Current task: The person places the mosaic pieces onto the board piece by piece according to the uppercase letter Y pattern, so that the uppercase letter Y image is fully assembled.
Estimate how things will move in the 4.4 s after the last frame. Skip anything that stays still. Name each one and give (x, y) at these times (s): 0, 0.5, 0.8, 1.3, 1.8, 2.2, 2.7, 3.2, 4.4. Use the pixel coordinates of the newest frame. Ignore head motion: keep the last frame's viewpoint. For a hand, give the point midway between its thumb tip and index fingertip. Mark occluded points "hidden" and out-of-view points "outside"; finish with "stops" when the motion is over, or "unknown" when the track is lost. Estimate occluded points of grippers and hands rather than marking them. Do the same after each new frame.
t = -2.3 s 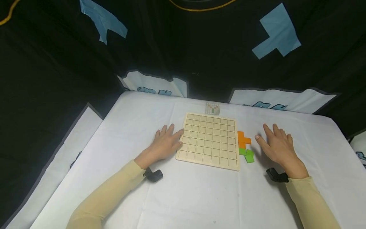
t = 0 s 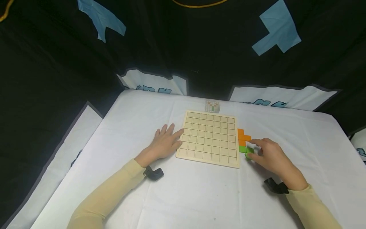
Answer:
green square mosaic tile: (249, 155) (249, 154) (249, 154) (250, 155) (250, 153) (248, 152) (233, 148) (221, 146) (208, 148)
right hand: (244, 148) (241, 155) (240, 156) (241, 157) (242, 156) (240, 153) (226, 148) (214, 148) (201, 150)

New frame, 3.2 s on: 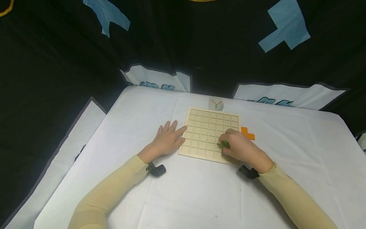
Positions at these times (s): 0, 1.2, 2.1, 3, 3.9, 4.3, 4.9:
green square mosaic tile: (224, 144) (211, 146) stops
right hand: (217, 146) (204, 148) (204, 148) (204, 148) (204, 148) (206, 146) (231, 140)

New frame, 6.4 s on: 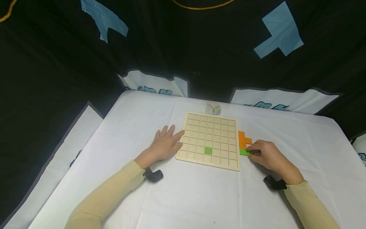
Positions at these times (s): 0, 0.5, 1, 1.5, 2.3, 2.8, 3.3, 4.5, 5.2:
green square mosaic tile: (250, 153) (250, 152) (245, 150) (234, 144) (215, 142) (210, 143) stops
right hand: (242, 154) (243, 153) (238, 150) (226, 145) (209, 143) (205, 144) (203, 143) (203, 142) (226, 139)

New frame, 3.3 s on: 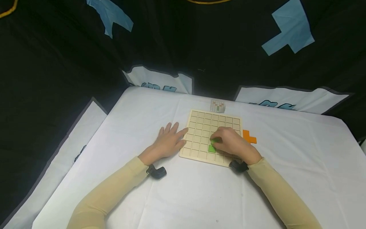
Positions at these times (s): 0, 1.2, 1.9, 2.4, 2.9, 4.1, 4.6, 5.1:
right hand: (207, 142) (207, 140) (231, 137) (247, 142) (247, 144) (240, 150) stops

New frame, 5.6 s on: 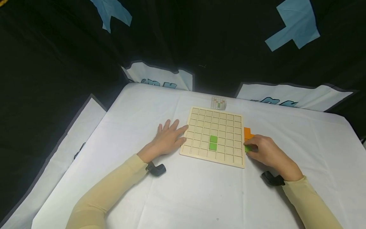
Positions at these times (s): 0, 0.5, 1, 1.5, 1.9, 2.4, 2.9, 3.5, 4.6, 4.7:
green square mosaic tile: (248, 149) (248, 149) (248, 150) (248, 150) (249, 149) (248, 145) (240, 137) (228, 132) (216, 131) (215, 132)
right hand: (241, 149) (241, 148) (241, 151) (241, 151) (242, 150) (241, 145) (235, 137) (222, 132) (209, 131) (209, 131)

